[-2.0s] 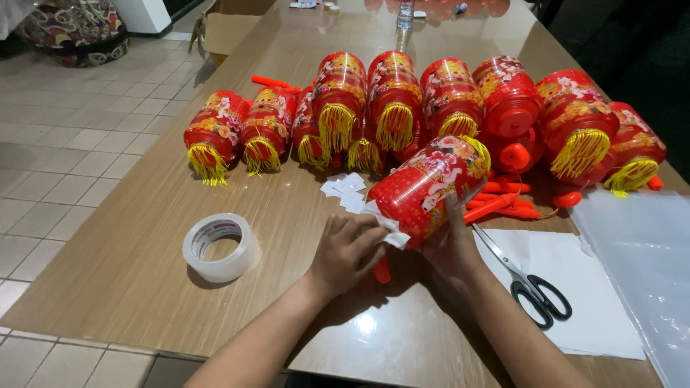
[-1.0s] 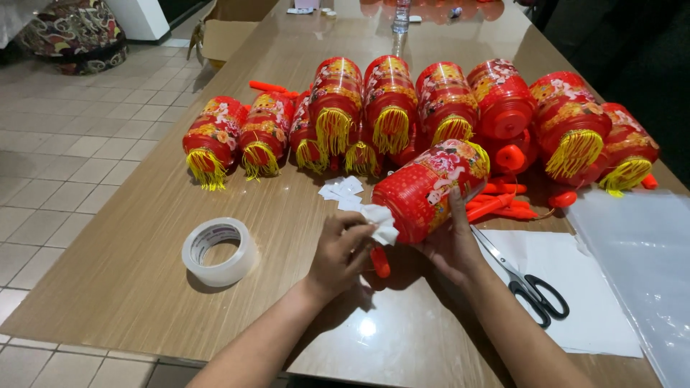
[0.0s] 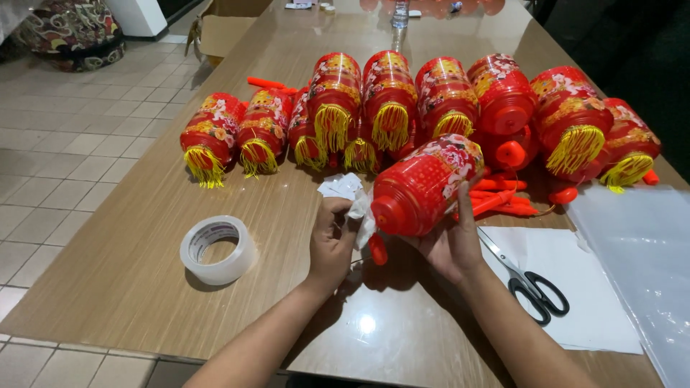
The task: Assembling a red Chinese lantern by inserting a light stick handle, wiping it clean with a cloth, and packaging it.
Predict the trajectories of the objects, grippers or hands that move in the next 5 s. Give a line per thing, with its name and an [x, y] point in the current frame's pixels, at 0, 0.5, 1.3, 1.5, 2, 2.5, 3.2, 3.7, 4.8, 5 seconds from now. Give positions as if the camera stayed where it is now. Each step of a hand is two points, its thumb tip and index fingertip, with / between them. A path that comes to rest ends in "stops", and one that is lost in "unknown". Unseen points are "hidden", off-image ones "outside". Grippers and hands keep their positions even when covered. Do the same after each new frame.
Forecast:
red floral lantern with yellow tassel: [426, 185] [433, 183] [434, 181] [434, 183] [435, 181] [423, 182] [440, 176] [433, 179] [399, 204] [420, 186]
white wiping cloth: [362, 220] [369, 222] [380, 232] [380, 231] [361, 219] [360, 230] [352, 212] [395, 235] [322, 202] [338, 214]
red plastic heart ornament: [377, 249] [391, 247] [381, 248] [381, 249] [381, 253] [378, 259] [383, 249] hidden [388, 274] [388, 279]
left hand: [354, 214]/[354, 209] [364, 217]/[364, 216] [376, 231]/[380, 226] [374, 230]/[378, 226] [361, 218]/[361, 215] [365, 219]/[367, 215] [340, 208]/[349, 210] [393, 249]/[400, 239] [306, 199]/[306, 188] [317, 198]/[319, 189]
right hand: [474, 178]/[419, 180] [482, 175]/[424, 180] [472, 180]/[430, 179] [465, 181]/[425, 181] [444, 184]/[418, 183] [460, 180]/[417, 177] [478, 174]/[430, 169] [462, 184]/[427, 181] [433, 197]/[423, 180] [480, 179]/[433, 166]

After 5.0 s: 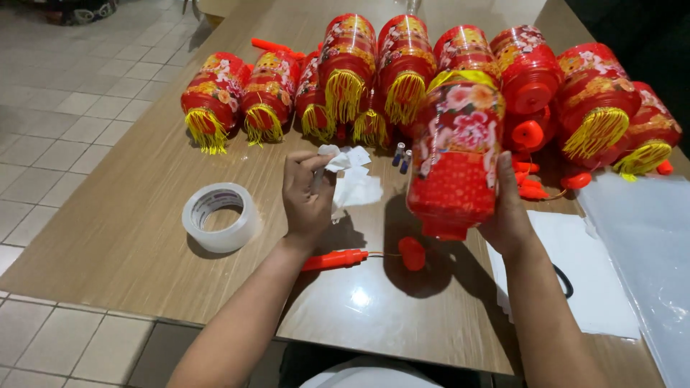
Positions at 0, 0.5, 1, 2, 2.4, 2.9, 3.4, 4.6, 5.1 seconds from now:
red floral lantern with yellow tassel: [457, 154] [447, 171] [345, 189] [359, 168] stops
white wiping cloth: [350, 185] [333, 194] [295, 184] [390, 206] [419, 222] [406, 227] [362, 181] [393, 215] [415, 221]
red plastic heart ornament: [412, 253] [431, 230] [453, 204] stops
left hand: [330, 168]/[332, 158] [322, 160]/[321, 150] [276, 144]/[275, 139] [373, 174]/[375, 162] [419, 253]/[423, 230] [410, 216]/[409, 206] [348, 171]/[348, 169] [388, 211]/[394, 196] [403, 244]/[420, 223]
right hand: [510, 154]/[454, 140] [469, 187]/[478, 133] [353, 209]/[371, 155] [389, 227]/[381, 210] [403, 219]/[396, 203] [422, 216]/[414, 197] [379, 246]/[367, 243] [398, 234]/[405, 202] [413, 220]/[408, 204]

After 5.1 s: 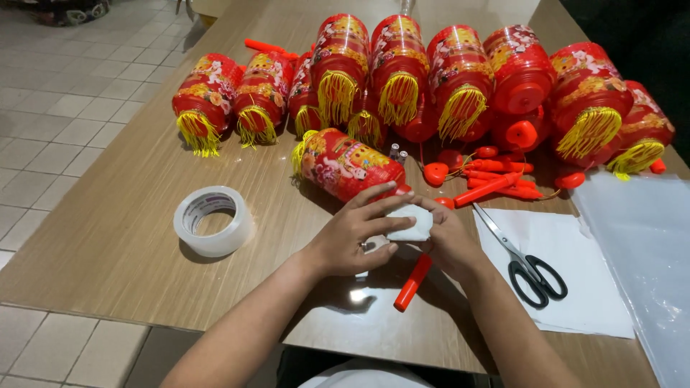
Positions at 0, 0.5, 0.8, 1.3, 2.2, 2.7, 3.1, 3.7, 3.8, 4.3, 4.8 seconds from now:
white wiping cloth: [410, 223] [389, 199] [379, 192] [370, 185] [410, 205] [403, 203] [402, 201] [416, 219] [411, 215] [413, 215] [389, 200]
red plastic heart ornament: [444, 204] [444, 204] [441, 207] [413, 213] [418, 215] [422, 217] [425, 215] [411, 211] [410, 212] [409, 216] [408, 221]
left hand: [398, 247]/[414, 225] [373, 213]/[390, 201] [367, 202]/[377, 189] [359, 194]/[364, 179] [411, 234]/[419, 211] [404, 225]/[414, 207] [395, 224]/[409, 207] [419, 248]/[426, 241] [412, 240]/[420, 229] [415, 242]/[421, 232] [392, 215]/[396, 206]
right hand: [408, 222]/[403, 205] [449, 190]/[439, 180] [429, 226]/[445, 200] [414, 229]/[414, 207] [405, 235]/[416, 180] [409, 227]/[417, 179] [420, 200]/[413, 209] [428, 188]/[397, 208] [425, 192]/[395, 211] [428, 190]/[393, 210] [394, 244]/[385, 208]

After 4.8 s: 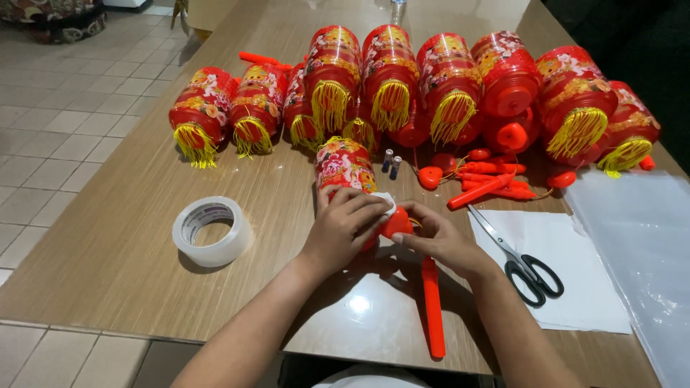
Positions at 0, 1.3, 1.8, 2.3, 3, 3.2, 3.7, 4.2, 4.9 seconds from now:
white wiping cloth: [383, 205] [389, 211] [390, 208] [395, 211] [387, 206] [401, 223] [405, 224] [390, 216] [385, 209]
red plastic heart ornament: [397, 223] [402, 221] [406, 215] [408, 228] [401, 228] [398, 224] [393, 213] [410, 218] [398, 231]
left hand: [386, 219]/[390, 210] [395, 230]/[396, 217] [397, 231]/[398, 217] [399, 236]/[402, 223] [389, 230]/[393, 220] [409, 252]/[409, 243] [412, 255]/[418, 246] [400, 239]/[400, 233] [389, 225]/[389, 217]
right hand: [389, 248]/[379, 212] [393, 237]/[398, 199] [399, 227]/[384, 216] [389, 237]/[382, 220] [404, 216]/[388, 212] [414, 215]/[391, 202] [410, 214]/[393, 210] [419, 202]/[400, 202] [402, 219]/[381, 205]

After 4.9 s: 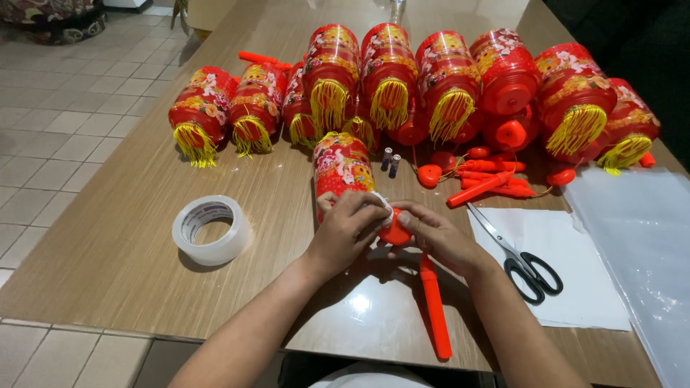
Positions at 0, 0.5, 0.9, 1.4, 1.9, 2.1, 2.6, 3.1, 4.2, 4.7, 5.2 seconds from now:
white wiping cloth: [383, 207] [371, 201] [361, 193] [359, 191] [393, 231] [396, 225] [395, 221] [374, 207] [350, 195] [394, 214] [393, 212]
red light stick handle: [436, 306] [436, 306] [436, 306] [430, 320] [400, 231] [393, 219] [396, 214] [416, 197] [391, 206] [399, 195] [396, 199]
red plastic heart ornament: [396, 228] [396, 225] [398, 235] [409, 237] hidden hidden hidden [433, 229] [400, 248] [412, 257] [410, 259]
left hand: [387, 223]/[387, 215] [376, 209]/[374, 204] [367, 202]/[365, 195] [365, 202]/[363, 192] [391, 246]/[396, 236] [395, 251]/[398, 242] [406, 241]/[400, 238] [376, 221]/[373, 214] [360, 196]/[355, 190] [402, 238]/[407, 229] [405, 239]/[407, 228]
right hand: [400, 216]/[379, 203] [406, 214]/[385, 203] [406, 241]/[397, 215] [438, 292]/[421, 284] [397, 254]/[390, 238] [403, 249]/[394, 229] [410, 247]/[405, 226] [434, 220]/[429, 201] [414, 238]/[394, 226] [416, 226]/[392, 217] [425, 225]/[396, 219]

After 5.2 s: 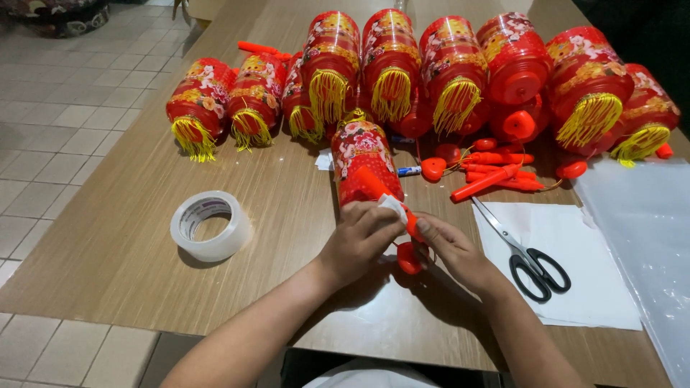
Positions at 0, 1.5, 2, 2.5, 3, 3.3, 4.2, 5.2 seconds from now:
white wiping cloth: [392, 209] [391, 209] [357, 203] [338, 200] [337, 199] [337, 189] [411, 232] [392, 225]
red light stick handle: [388, 202] [403, 225] [399, 213] [380, 219] [388, 209] [388, 210] [361, 232] hidden
red plastic heart ornament: [410, 258] hidden [429, 235] [409, 244] [429, 223] [428, 224] hidden [400, 195]
left hand: [405, 237]/[407, 226] [404, 228]/[406, 223] [373, 198]/[373, 200] [353, 186]/[346, 201] [368, 191]/[352, 209] [362, 191]/[345, 184] [414, 253]/[415, 242] [395, 223]/[394, 211]
right hand: [426, 222]/[397, 215] [409, 241]/[404, 212] [424, 231]/[419, 206] [409, 233]/[405, 214] [412, 234]/[418, 213] [413, 234]/[418, 214] [403, 253]/[414, 212] [396, 258]/[399, 204]

